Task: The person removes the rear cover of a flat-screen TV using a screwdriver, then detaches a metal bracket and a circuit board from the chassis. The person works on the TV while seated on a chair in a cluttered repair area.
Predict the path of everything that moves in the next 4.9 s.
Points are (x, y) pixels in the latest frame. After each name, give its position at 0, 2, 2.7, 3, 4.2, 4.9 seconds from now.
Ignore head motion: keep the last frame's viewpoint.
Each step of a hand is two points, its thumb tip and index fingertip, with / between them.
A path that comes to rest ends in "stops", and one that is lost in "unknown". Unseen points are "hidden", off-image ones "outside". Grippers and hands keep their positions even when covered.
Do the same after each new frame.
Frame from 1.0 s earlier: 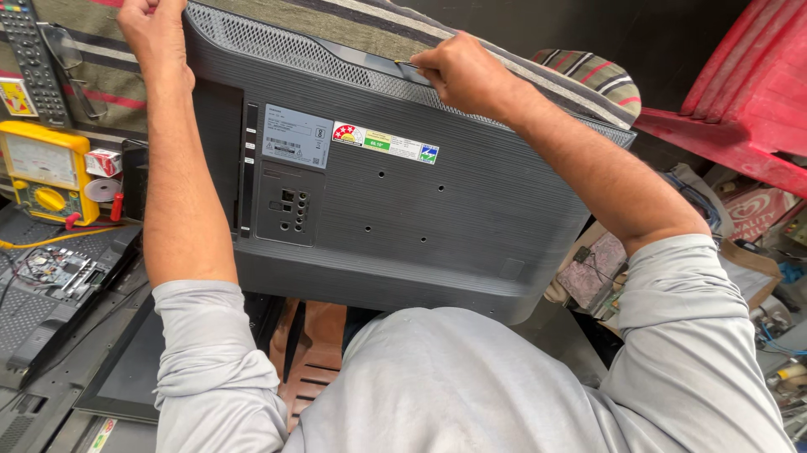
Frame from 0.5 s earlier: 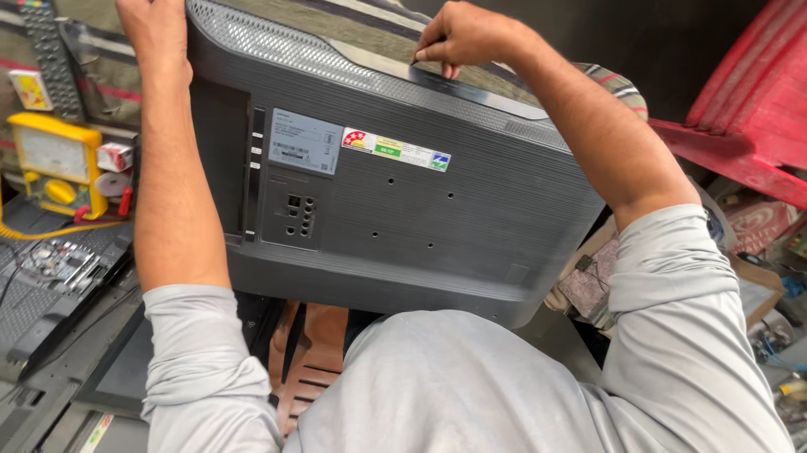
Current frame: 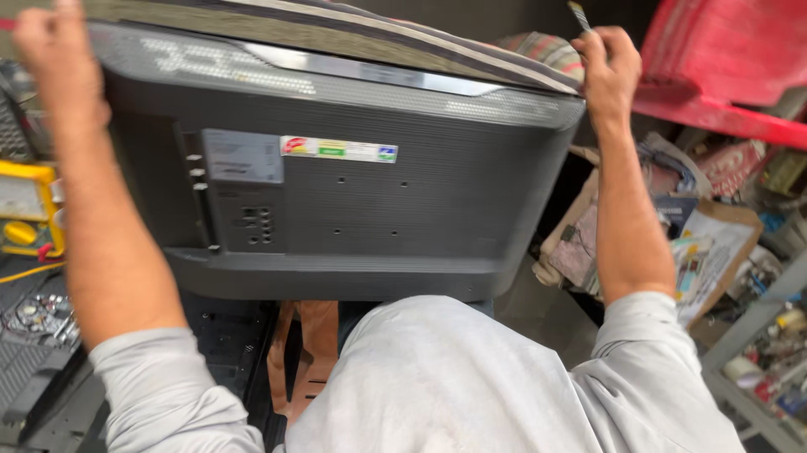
dark grey TV rear cover: (340, 176) (624, 372) (578, 293) (584, 257) stops
small screwdriver: (584, 23) hidden hidden (668, 310) hidden hidden
brown plastic chair: (305, 359) (305, 359) (305, 359) (305, 359) (422, 329) (343, 313)
left hand: outside (574, 116)/(566, 107) (685, 244)/(668, 224) (632, 272)/(612, 243) (378, 289)/(368, 284) (293, 321)/(261, 313)

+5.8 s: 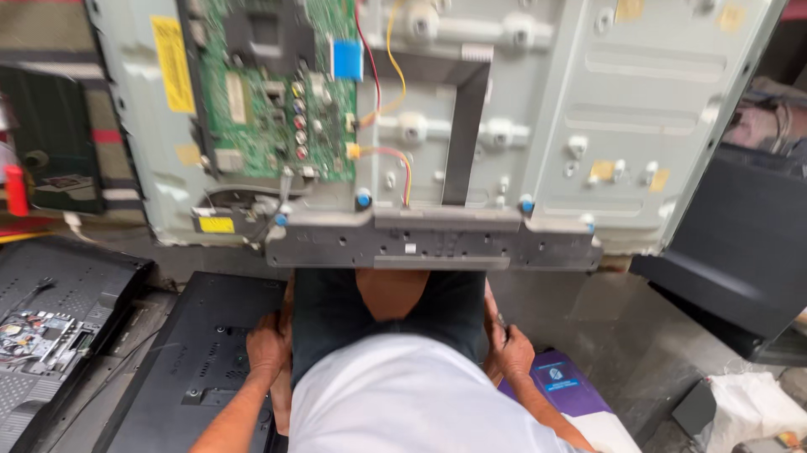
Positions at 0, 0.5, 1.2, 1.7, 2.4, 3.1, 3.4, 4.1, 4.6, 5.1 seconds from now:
small screwdriver: hidden (510, 320) (545, 286) (544, 195) (532, 176) (533, 178) (531, 141) (398, 32) (402, 39) (408, 50)
long dark grey bracket: (432, 242) (432, 242) (432, 242) (434, 204) (439, 185) (446, 172) (446, 189) (456, 188) stops
brown plastic chair: (393, 302) (482, 324) (483, 331) stops
left hand: (295, 307)/(282, 302) (282, 305)/(279, 296) (241, 257)/(237, 259) (342, 231)/(319, 192) (330, 211)/(339, 165) (323, 209)/(334, 150) (337, 204)/(355, 151) (214, 135)/(191, 97) (203, 122)/(193, 87) (232, 127)/(203, 96)
right hand: (491, 317)/(503, 327) (507, 315)/(506, 314) (533, 265)/(535, 265) (515, 230)/(559, 173) (519, 228)/(545, 147) (516, 234)/(542, 148) (505, 187)/(528, 136) (377, 73)/(396, 76) (383, 76)/(396, 76) (388, 85)/(399, 87)

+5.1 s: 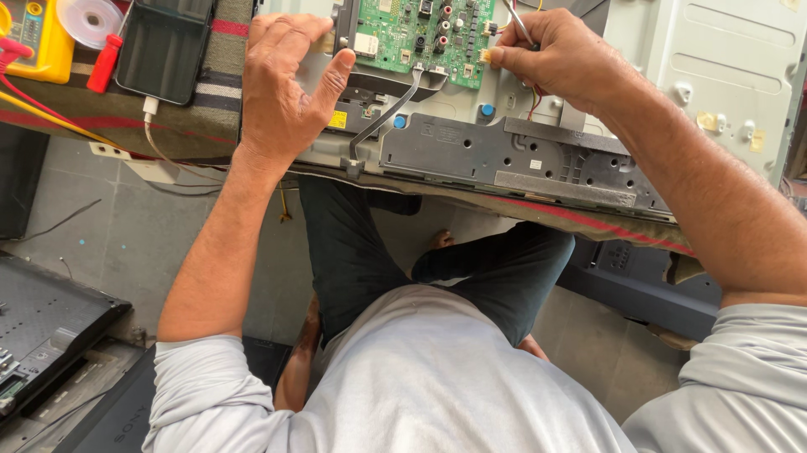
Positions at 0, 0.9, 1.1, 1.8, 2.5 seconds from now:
small screwdriver: (520, 24) (669, 125) (653, 176) (631, 161) (660, 137)
long dark grey bracket: (555, 164) (555, 164) (542, 162) (543, 152) (561, 139)
left hand: (352, 57)/(328, 27) (446, 179)/(430, 83) (466, 197)/(508, 105) (458, 188)/(493, 91) (477, 179)/(484, 95)
right hand: (494, 57)/(499, 66) (631, 193)/(674, 113) (623, 223)/(670, 139) (610, 218)/(638, 127) (641, 208)/(649, 129)

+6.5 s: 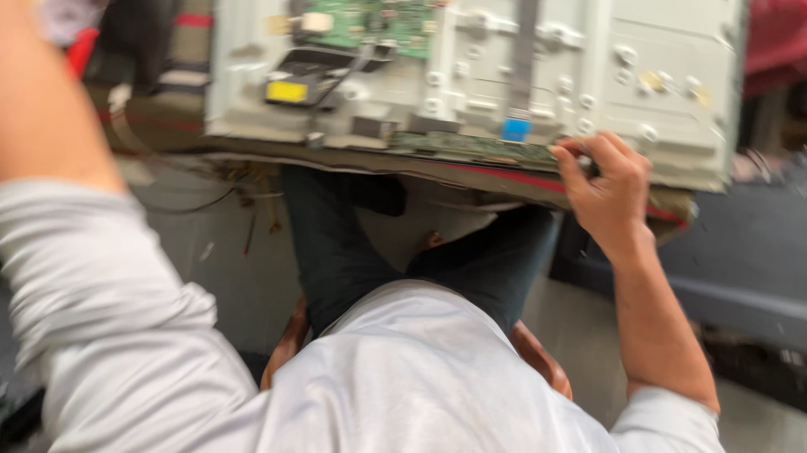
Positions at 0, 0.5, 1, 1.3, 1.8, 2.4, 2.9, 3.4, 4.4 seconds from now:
small screwdriver: (583, 161) (561, 155) (572, 168) (614, 177) (553, 185) (535, 182) (522, 204) (502, 215) hidden
ribbon cable with blue end: (521, 82) (521, 82) (521, 82) (521, 82) (521, 82) (521, 82) (521, 82) (521, 82) (511, 132)
right hand: (559, 150)/(565, 149) (538, 144)/(544, 137) (562, 138)/(564, 140) (601, 146)/(601, 146) (537, 159)/(541, 156) (523, 163)/(529, 160) (510, 183)/(516, 179) (490, 198)/(495, 194) (512, 127)/(519, 123)

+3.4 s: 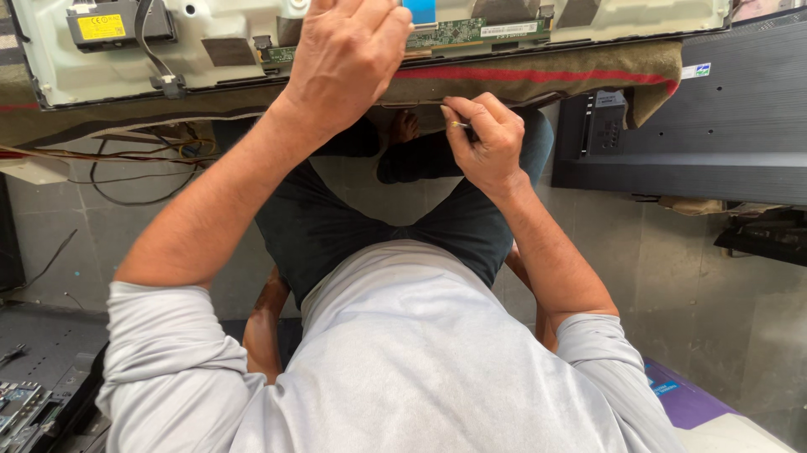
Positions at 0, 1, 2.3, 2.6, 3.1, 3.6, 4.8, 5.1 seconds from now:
small screwdriver: (464, 126) hidden outside outside outside outside (326, 60) (322, 65)
ribbon cable with blue end: (420, 13) outside outside outside hidden hidden outside outside
narrow green circuit board: (426, 39) (426, 39) (426, 39) (426, 39) (426, 39) (426, 39) (460, 26) (459, 26)
left hand: (397, 31)/(395, 25) (420, 96)/(408, 56) (442, 2)/(410, 5) outside unknown
right hand: (445, 107)/(448, 99) outside outside/(453, 8) outside/(444, 8) outside (446, 18)/(453, 15) (342, 52)/(330, 27) (349, 48)/(334, 25)

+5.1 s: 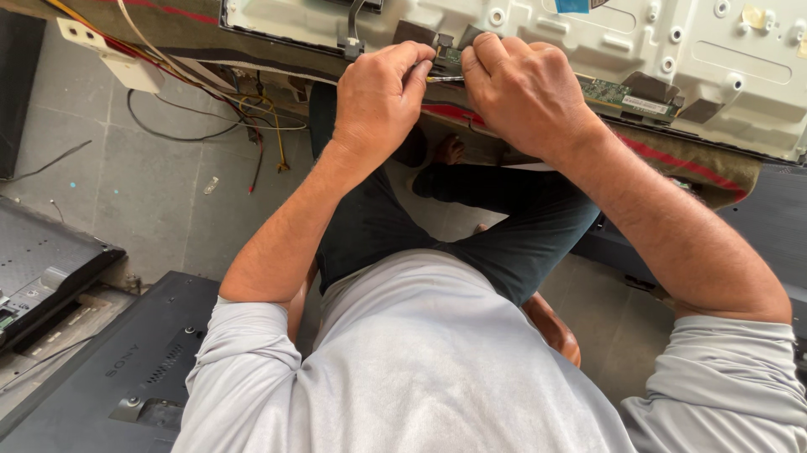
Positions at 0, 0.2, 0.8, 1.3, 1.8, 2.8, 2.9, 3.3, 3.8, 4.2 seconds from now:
small screwdriver: (449, 79) (445, 83) (665, 144) (666, 143) (658, 136) (629, 129) (566, 129) (408, 70) (373, 63) (376, 70)
narrow green circuit board: (593, 91) (594, 93) (558, 92) (509, 83) (510, 81) (536, 77) stops
left hand: (429, 59)/(431, 54) (429, 58)/(432, 58) (459, 88)/(460, 55) (608, 111)/(604, 109) (606, 107)/(605, 99) (319, 57)/(317, 51) (271, 55)/(272, 48) (334, 59)/(330, 30) (349, 44)/(357, 36) (353, 45)/(364, 42)
right hand: (480, 73)/(476, 50) (470, 72)/(478, 61) (648, 129)/(660, 117) (652, 123)/(655, 116) (646, 123)/(649, 115) (592, 118)/(601, 109) (539, 118)/(546, 107) (394, 73)/(400, 50) (372, 68)/(378, 35) (378, 71)/(379, 37)

